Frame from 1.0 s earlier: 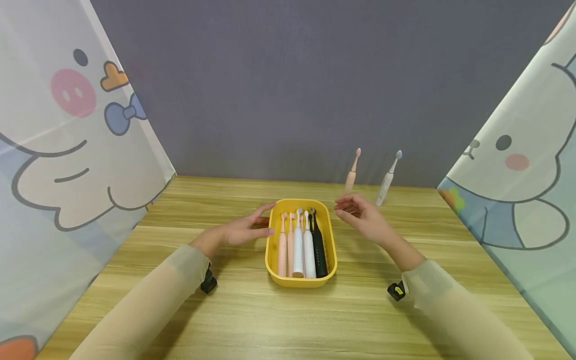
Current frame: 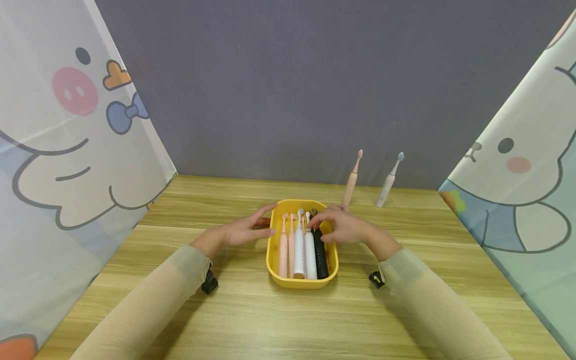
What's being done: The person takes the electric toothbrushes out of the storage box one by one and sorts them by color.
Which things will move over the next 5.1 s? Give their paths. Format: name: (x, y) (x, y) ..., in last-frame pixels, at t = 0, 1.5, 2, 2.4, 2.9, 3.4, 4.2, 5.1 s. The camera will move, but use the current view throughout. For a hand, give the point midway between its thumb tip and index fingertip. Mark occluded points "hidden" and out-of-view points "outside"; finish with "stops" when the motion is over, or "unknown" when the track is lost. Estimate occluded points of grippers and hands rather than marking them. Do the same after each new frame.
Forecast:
black electric toothbrush: (320, 249) (308, 248) (307, 245) (308, 239) (309, 235) (309, 230) (312, 216) (311, 217)
right hand: (315, 237) (298, 231) (299, 225) (303, 218) (306, 212) (308, 209) (314, 202) (310, 212)

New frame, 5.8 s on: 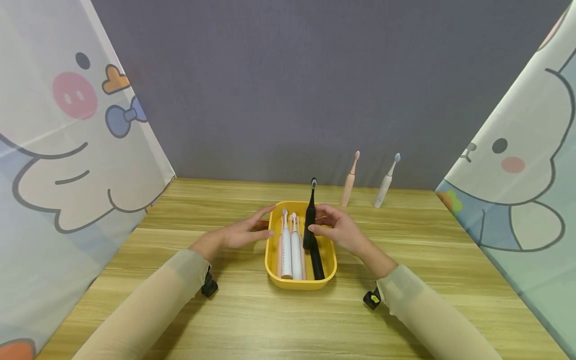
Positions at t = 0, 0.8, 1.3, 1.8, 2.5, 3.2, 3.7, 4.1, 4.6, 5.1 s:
black electric toothbrush: (311, 219) (334, 199) (370, 198) (396, 203) (424, 201) (434, 198) (433, 195) stops
right hand: (309, 222) (332, 204) (369, 201) (397, 205) (426, 202) (440, 198) (439, 194) (438, 194) (437, 193) (432, 193)

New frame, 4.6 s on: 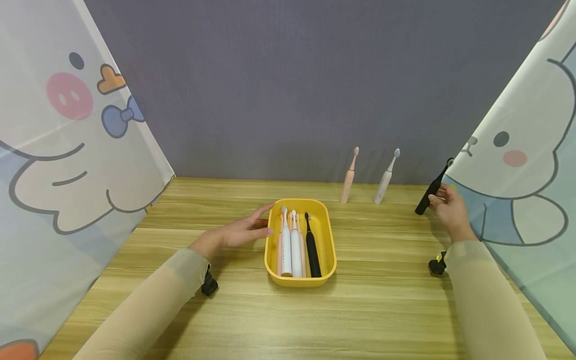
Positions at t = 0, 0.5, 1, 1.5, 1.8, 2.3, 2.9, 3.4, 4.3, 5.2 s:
right hand: (437, 188) (432, 189) (440, 190) (449, 194) (448, 197) (418, 202) (366, 206) (334, 208) (299, 211) (290, 224)

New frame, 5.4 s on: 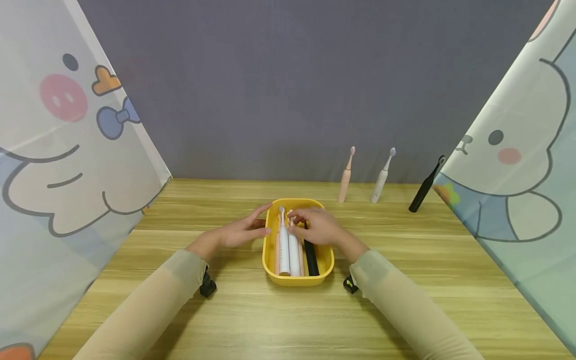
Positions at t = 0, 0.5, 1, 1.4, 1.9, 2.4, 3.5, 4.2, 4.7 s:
white electric toothbrush with white head: (293, 247) (293, 247) (294, 246) (294, 245) (294, 242) (294, 237) (296, 225) stops
right hand: (286, 226) (286, 227) (287, 226) (286, 223) (287, 217) (288, 211) (295, 206) (300, 206) (297, 220)

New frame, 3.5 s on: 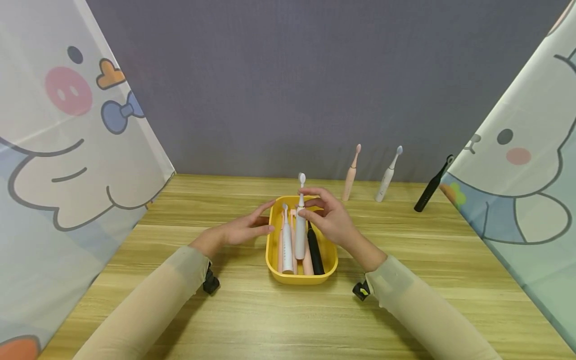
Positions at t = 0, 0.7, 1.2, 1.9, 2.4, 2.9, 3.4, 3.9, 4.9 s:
white electric toothbrush with white head: (301, 224) (301, 221) (303, 223) (302, 225) (305, 219) (330, 199) (364, 195) (390, 196) (399, 185)
right hand: (300, 204) (305, 204) (302, 218) (300, 230) (306, 223) (328, 204) (363, 198) (392, 199) (404, 186)

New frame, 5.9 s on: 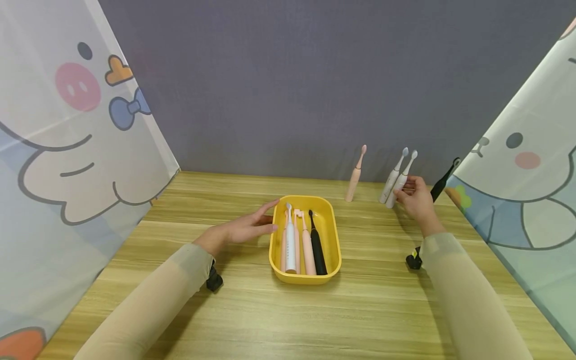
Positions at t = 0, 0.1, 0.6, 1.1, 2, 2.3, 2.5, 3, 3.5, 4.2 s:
right hand: (406, 184) (406, 185) (405, 189) (411, 196) (344, 205) (325, 208) (314, 210) (294, 208) (288, 218) (283, 228)

